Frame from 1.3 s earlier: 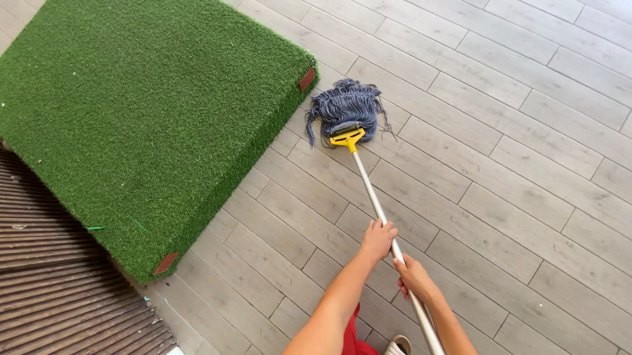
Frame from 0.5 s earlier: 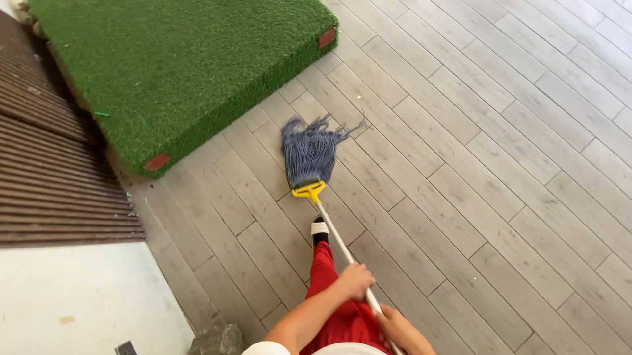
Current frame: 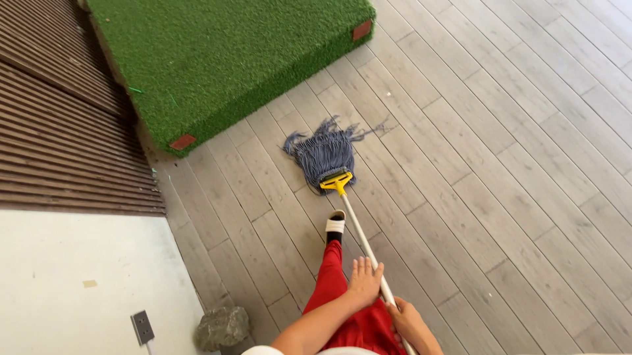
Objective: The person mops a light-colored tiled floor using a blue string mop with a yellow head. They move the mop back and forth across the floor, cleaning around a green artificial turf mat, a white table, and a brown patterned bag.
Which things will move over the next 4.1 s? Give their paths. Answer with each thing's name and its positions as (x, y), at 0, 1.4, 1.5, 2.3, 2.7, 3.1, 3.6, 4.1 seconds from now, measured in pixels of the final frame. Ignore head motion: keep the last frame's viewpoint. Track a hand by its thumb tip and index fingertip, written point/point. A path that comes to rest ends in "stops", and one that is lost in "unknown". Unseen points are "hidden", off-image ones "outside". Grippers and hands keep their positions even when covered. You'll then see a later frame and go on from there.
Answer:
blue string mop with yellow head: (343, 193) (393, 177) (415, 197) (404, 171) (394, 83) (400, 72) (410, 169) (401, 181)
left hand: (384, 285)/(381, 262) (414, 283)/(420, 257) (428, 307)/(434, 290) (413, 270)/(416, 255) (395, 173)/(400, 159) (392, 167)/(402, 151) (393, 267)/(402, 252) (385, 281)/(402, 275)
right hand: (389, 303)/(383, 304) (427, 297)/(421, 297) (439, 329)/(431, 328) (421, 283)/(414, 289) (396, 171)/(392, 178) (390, 163)/(386, 172) (392, 277)/(385, 286) (388, 284)/(386, 295)

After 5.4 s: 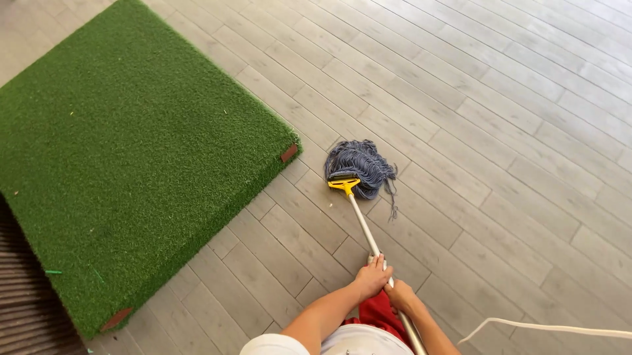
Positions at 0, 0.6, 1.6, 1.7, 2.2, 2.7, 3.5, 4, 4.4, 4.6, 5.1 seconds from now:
blue string mop with yellow head: (351, 195) (340, 112) outside (296, 14) (334, 66) (325, 53) (249, 2) outside outside outside (314, 27)
left hand: (380, 277)/(387, 270) (384, 176)/(391, 172) (350, 80)/(354, 70) (353, 81)/(360, 74) (395, 126)/(397, 123) (397, 109)/(394, 106) (309, 55)/(310, 50) (335, 46)/(334, 44) (332, 19)/(333, 14) (346, 42)/(347, 36) (378, 87)/(375, 86)
right hand: (387, 283)/(390, 295) (391, 166)/(394, 175) (355, 53)/(353, 56) (360, 67)/(360, 68) (419, 108)/(420, 114) (409, 88)/(403, 93) (307, 24)/(309, 33) (344, 18)/(344, 22) outside (364, 14)/(362, 14) (386, 62)/(381, 67)

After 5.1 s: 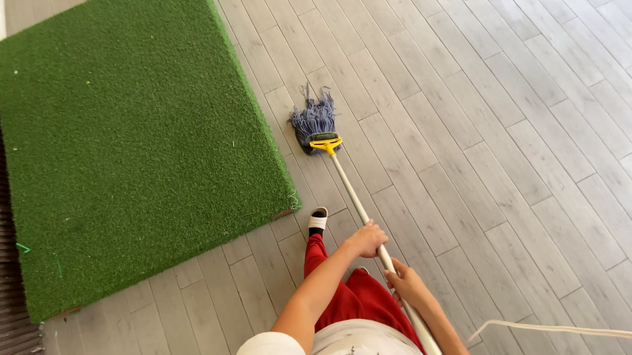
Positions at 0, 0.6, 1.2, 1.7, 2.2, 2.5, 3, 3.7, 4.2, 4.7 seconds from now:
blue string mop with yellow head: (333, 155) (302, 72) (291, 55) (316, 140) (309, 129) (286, 84) (265, 44) (321, 86) (369, 135) (360, 94)
left hand: (380, 253)/(379, 249) (344, 150)/(346, 148) (336, 131)/(336, 127) (384, 241)/(372, 234) (373, 216)/(372, 211) (344, 160)/(347, 158) (315, 120)/(319, 114) (372, 174)/(377, 166) (422, 243)/(421, 240) (402, 185)/(403, 185)
right hand: (386, 272)/(382, 264) (339, 157)/(346, 152) (333, 133)/(338, 130) (384, 252)/(380, 240) (369, 207)/(375, 204) (336, 151)/(343, 154) (306, 102)/(311, 111) (368, 161)/(370, 168) (423, 233)/(418, 238) (404, 167)/(404, 177)

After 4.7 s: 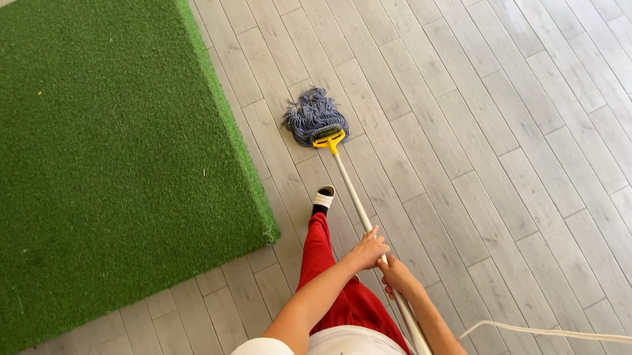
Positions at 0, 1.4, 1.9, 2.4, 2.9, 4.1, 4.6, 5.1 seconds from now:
blue string mop with yellow head: (335, 153) (376, 106) (403, 139) (367, 50) outside (502, 49) (467, 37) outside
left hand: (379, 256)/(380, 256) (433, 208)/(436, 201) (460, 238)/(463, 235) (423, 138)/(426, 138) (385, 71)/(390, 66) (578, 141)/(580, 144) (544, 122)/(542, 122) (462, 52)/(466, 52)
right hand: (379, 259)/(378, 266) (448, 198)/(441, 204) (483, 236)/(477, 243) (436, 118)/(430, 128) (387, 41)/(388, 52) (621, 117)/(610, 129) (572, 94)/(564, 107) (477, 11)/(474, 26)

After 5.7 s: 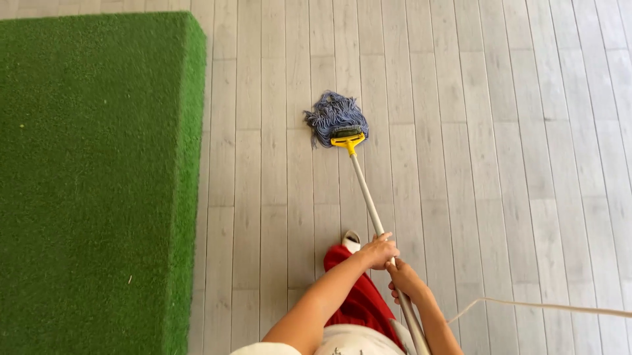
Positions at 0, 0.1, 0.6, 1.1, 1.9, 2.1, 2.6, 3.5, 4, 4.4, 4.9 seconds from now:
blue string mop with yellow head: (353, 154) (352, 135) (336, 52) (325, 13) (328, 139) (327, 134) (316, 66) (280, 85) (286, 149) (273, 134) (226, 56)
left hand: (390, 261)/(389, 263) (390, 240)/(391, 243) (368, 156)/(374, 153) (351, 109)/(359, 104) (368, 249)/(371, 248) (362, 240)/(367, 237) (354, 167)/(357, 165) (330, 181)/(332, 183) (344, 246)/(344, 248) (327, 219)/(328, 219) (269, 146)/(273, 146)
right hand: (389, 263)/(386, 267) (391, 239)/(388, 245) (363, 136)/(370, 144) (346, 90)/(347, 104) (369, 257)/(370, 268) (364, 244)/(364, 256) (351, 150)/(352, 164) (332, 178)/(332, 190) (347, 255)/(348, 263) (331, 224)/(337, 233) (263, 133)/(264, 147)

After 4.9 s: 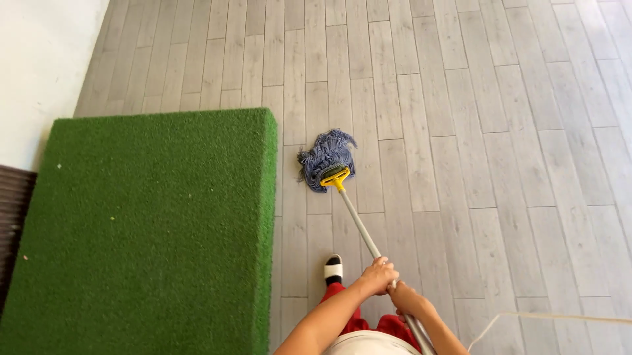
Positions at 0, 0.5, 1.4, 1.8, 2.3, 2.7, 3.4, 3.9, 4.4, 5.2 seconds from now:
blue string mop with yellow head: (341, 189) (322, 136) (281, 40) (261, 2) (269, 15) (282, 55) (266, 24) outside outside outside
left hand: (389, 285)/(392, 283) (362, 222)/(365, 219) (327, 110)/(328, 109) (305, 66)/(307, 62) (314, 92)/(318, 91) (337, 137)/(339, 138) (311, 101)/(316, 98) (292, 51)/(295, 48) outside (281, 38)/(283, 36)
right hand: (395, 286)/(394, 297) (362, 219)/(367, 230) (316, 84)/(322, 97) (287, 37)/(295, 50) (300, 61)/(302, 77) (327, 122)/(331, 132) (296, 61)/(296, 76) (274, 12)/(275, 30) outside outside/(263, 19)

